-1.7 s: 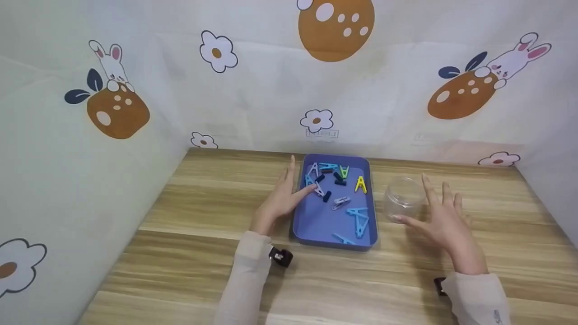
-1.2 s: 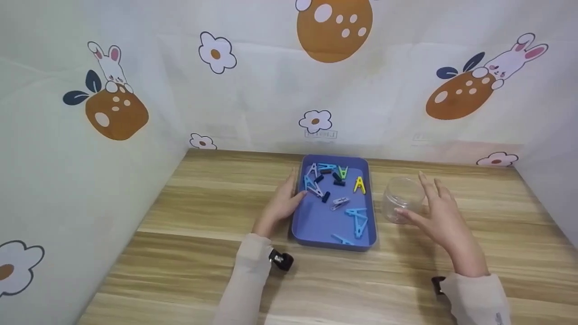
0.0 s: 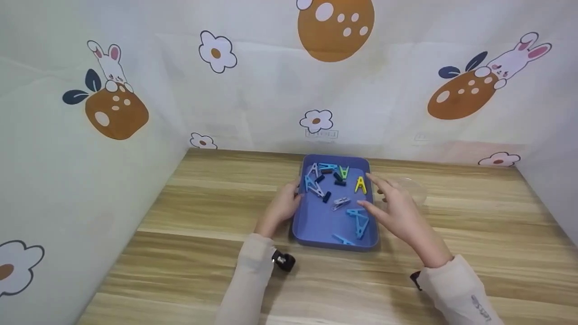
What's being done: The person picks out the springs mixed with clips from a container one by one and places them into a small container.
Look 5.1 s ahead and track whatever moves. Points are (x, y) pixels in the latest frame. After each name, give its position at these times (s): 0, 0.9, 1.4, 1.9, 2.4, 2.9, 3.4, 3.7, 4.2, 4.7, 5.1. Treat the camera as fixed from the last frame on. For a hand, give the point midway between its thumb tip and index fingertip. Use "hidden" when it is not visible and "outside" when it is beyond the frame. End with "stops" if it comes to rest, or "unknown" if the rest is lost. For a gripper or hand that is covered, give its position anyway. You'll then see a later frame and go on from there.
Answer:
right hand: (359, 191) (342, 193) (338, 191) (330, 190) (328, 194) (325, 199) (324, 201) (324, 199) (323, 196) (324, 193) (330, 193)

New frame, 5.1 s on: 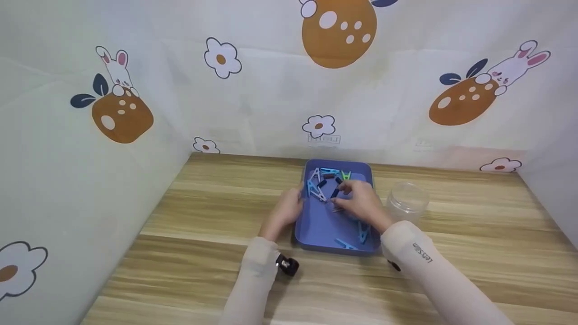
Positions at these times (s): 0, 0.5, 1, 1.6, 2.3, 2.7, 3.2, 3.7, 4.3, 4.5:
small black spring: (334, 194) (339, 194) (344, 192) (347, 192) (357, 192) (364, 191) (373, 190) (383, 190) (391, 191) (394, 192)
right hand: (332, 198) (336, 197) (341, 195) (345, 196) (354, 196) (361, 196) (370, 195) (380, 195) (388, 196) (390, 197)

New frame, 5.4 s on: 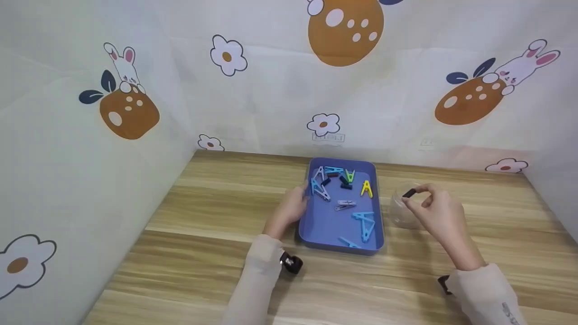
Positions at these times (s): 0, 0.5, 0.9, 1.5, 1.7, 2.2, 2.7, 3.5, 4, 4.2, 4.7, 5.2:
small black spring: (409, 193) (413, 195) (416, 196) (416, 197) (416, 197) (415, 197) (402, 223) stops
right hand: (406, 198) (411, 199) (414, 200) (415, 202) (416, 202) (416, 202) (416, 202) (415, 194) (404, 186) (399, 184) (384, 179) (371, 177)

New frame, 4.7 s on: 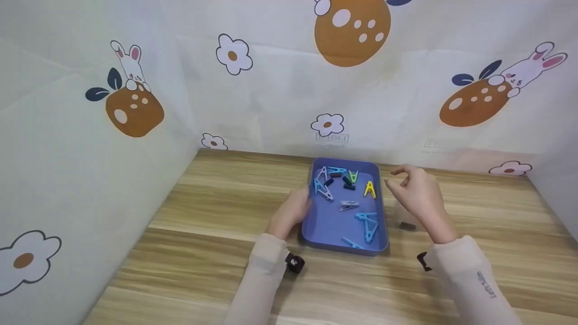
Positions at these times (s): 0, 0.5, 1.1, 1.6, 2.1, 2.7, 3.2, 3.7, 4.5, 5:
right hand: (388, 180) (375, 178) (366, 177) (362, 176) (357, 177) (356, 181) (353, 183) (352, 185) (350, 191) (348, 192)

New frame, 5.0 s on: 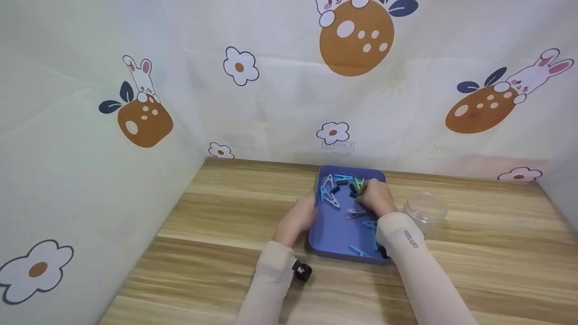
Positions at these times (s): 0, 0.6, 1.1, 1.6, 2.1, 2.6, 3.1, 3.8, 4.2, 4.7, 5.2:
small black spring: (355, 195) (354, 193) (353, 188) (353, 186) (355, 186) (358, 184) (365, 183) (375, 185) (381, 187) (388, 191) (397, 195)
right hand: (354, 200) (353, 198) (353, 197) (354, 194) (357, 192) (360, 191) (368, 191) (377, 193) (383, 195) (389, 198) (398, 203)

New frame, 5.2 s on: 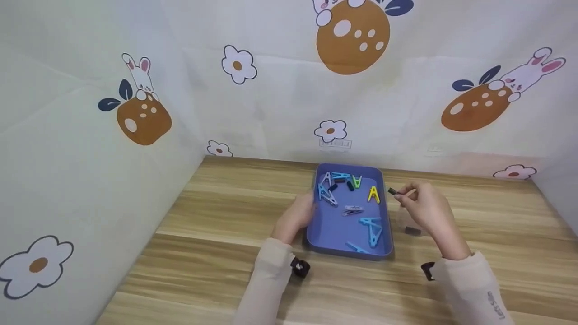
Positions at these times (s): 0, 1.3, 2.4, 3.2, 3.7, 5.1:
small black spring: (393, 191) (410, 194) (419, 203) (420, 203) (412, 224) (412, 224)
right hand: (394, 200) (412, 203) (423, 210) (425, 211) (424, 211) (408, 189)

